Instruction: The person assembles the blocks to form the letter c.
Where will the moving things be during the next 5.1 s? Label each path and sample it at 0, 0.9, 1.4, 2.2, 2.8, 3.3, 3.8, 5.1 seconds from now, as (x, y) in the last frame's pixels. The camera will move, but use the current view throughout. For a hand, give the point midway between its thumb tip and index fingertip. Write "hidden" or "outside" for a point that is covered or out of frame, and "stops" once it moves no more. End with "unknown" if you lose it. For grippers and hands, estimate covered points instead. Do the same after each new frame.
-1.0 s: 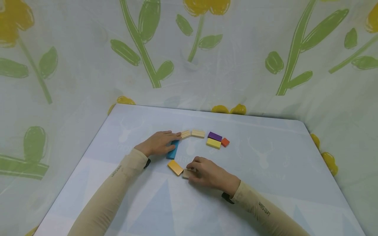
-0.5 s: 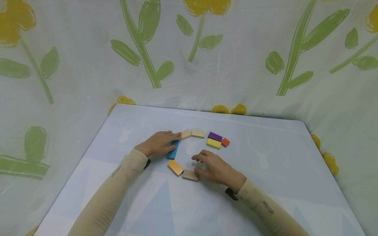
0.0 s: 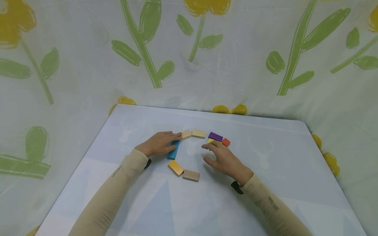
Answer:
yellow rectangular block: (211, 141) (213, 143) (212, 143) (212, 146) (212, 149) (213, 151) (213, 152) (208, 168)
right hand: (202, 154) (210, 143) (209, 145) (210, 146) (209, 150) (210, 152) (210, 155) (206, 170)

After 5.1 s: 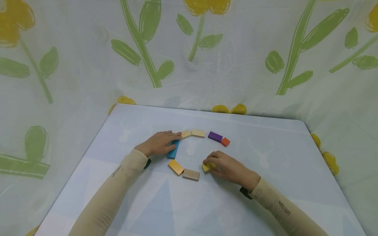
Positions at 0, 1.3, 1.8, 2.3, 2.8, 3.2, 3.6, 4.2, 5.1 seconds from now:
right hand: (206, 170) (205, 177) (205, 177) (204, 176) (205, 177) (207, 168) (212, 153) (215, 141) (214, 133)

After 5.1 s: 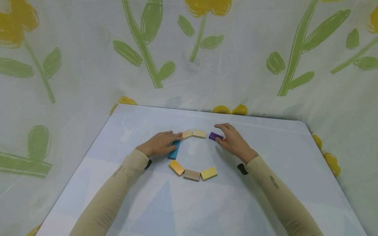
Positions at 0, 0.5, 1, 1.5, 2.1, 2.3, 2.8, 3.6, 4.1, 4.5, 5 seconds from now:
right hand: (214, 133) (212, 135) (213, 137) (212, 136) (209, 140) (209, 140) (209, 140) (215, 135) (221, 139) (224, 141) (224, 143)

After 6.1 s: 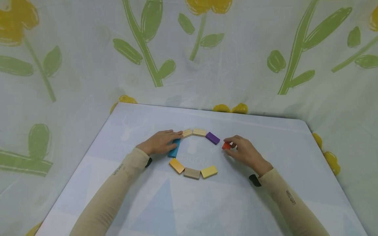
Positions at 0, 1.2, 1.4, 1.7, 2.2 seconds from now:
small red block: (226, 146) (219, 159) (219, 160) stops
right hand: (224, 148) (216, 161) (216, 162) (217, 162) (216, 165)

